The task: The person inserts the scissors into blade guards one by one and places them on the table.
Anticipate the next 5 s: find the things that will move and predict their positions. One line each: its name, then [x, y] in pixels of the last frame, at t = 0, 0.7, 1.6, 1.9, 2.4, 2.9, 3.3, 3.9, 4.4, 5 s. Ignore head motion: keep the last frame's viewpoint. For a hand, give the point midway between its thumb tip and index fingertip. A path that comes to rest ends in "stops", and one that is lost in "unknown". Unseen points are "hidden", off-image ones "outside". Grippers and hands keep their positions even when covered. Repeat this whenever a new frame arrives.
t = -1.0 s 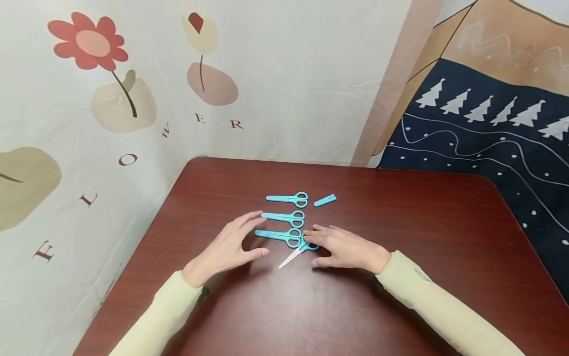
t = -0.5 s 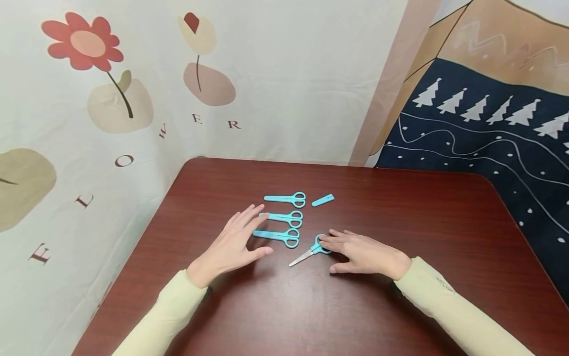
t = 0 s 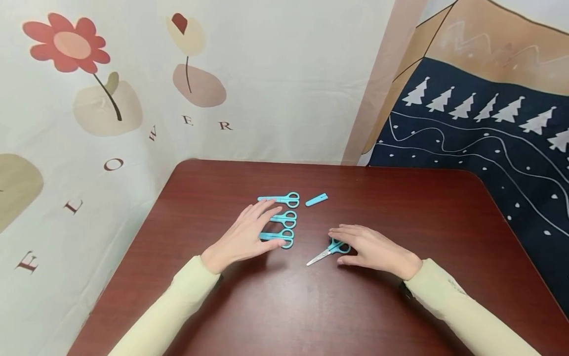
blue-handled scissors: [331, 250] [340, 254] [356, 254] [356, 254] [356, 253] [354, 244] [349, 240] [340, 237] [339, 230] [336, 229]
blue blade guard: [317, 200] [317, 200] [322, 199] [323, 200] [325, 201] [325, 210] [316, 214] [303, 222] [299, 225] [302, 229]
left hand: [276, 225] [314, 202] [318, 199] [316, 202] [317, 201] [319, 210] [313, 216] [300, 224] [296, 228] [298, 231]
right hand: [327, 251] [335, 257] [350, 257] [350, 257] [350, 255] [351, 250] [345, 245] [335, 244] [334, 235] [332, 234]

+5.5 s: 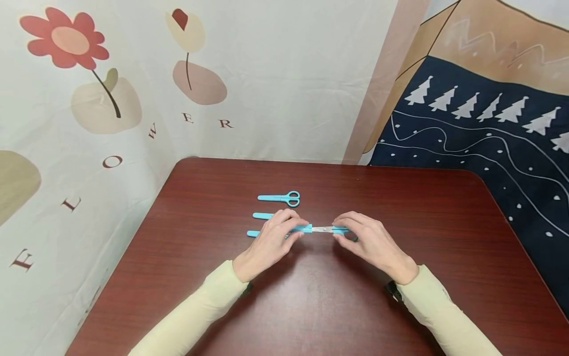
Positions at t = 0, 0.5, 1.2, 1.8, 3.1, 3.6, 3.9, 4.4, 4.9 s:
blue-handled scissors: [333, 229] [328, 230] [324, 231] stops
right hand: [326, 233] [323, 234] [317, 235] [318, 234] [316, 232] stops

